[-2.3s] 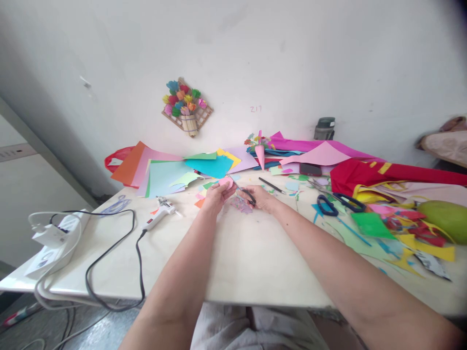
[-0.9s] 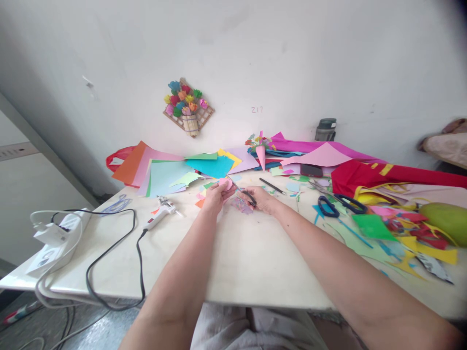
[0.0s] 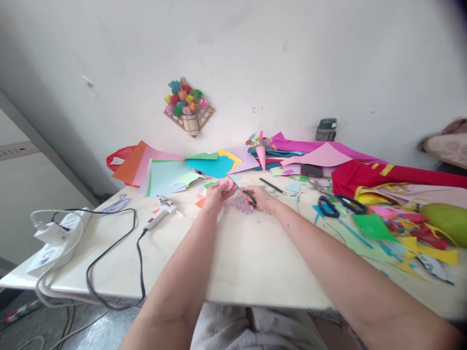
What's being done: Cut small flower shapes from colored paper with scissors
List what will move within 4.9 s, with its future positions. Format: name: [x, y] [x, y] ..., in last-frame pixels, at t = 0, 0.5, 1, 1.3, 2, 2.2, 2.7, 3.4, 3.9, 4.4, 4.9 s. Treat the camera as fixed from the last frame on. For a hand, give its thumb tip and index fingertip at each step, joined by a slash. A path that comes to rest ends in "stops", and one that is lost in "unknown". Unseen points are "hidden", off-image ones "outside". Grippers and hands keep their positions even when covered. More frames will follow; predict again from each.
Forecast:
left hand: [231, 181]/[229, 183] [232, 183]/[231, 184] [233, 184]/[232, 185] [232, 184]/[232, 184] [230, 182]/[225, 187] [232, 184]/[225, 190] [234, 188]/[225, 195] [233, 188]/[226, 194] [232, 187]/[226, 191] [230, 185]/[227, 189] [228, 185]/[227, 188]

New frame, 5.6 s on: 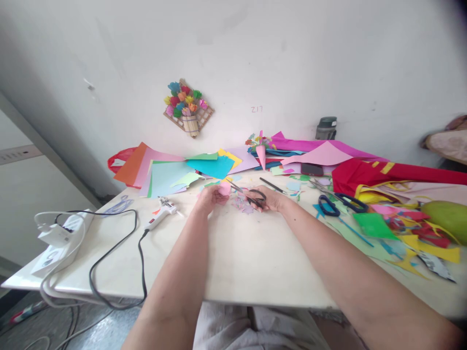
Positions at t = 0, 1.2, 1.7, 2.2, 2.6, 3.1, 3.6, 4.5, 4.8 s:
black-handled scissors: [250, 194] [258, 183] [255, 186] [255, 185] [256, 185] [259, 183] [258, 183] [250, 192] [250, 192]
small rounded pink paper piece: [225, 189] [242, 188] [242, 191] [242, 191] [242, 191] [242, 191] [242, 191] hidden hidden
small angular pink paper piece: hidden hidden hidden hidden [210, 188] [216, 183] [227, 182] [230, 183] [231, 184]
left hand: [222, 187]/[225, 189] [237, 188]/[237, 189] [219, 193]/[214, 194] [222, 198]/[216, 198] [217, 193]/[214, 191] [216, 181]/[212, 184] [230, 181]/[225, 185] [231, 183]/[229, 186] [232, 184]/[228, 187]
right hand: [241, 193]/[246, 201] [253, 177]/[253, 186] [248, 182]/[251, 189] [249, 182]/[252, 188] [249, 182]/[253, 188] [248, 187]/[253, 182] [248, 182]/[255, 188] [241, 192]/[247, 197] [240, 193]/[247, 198]

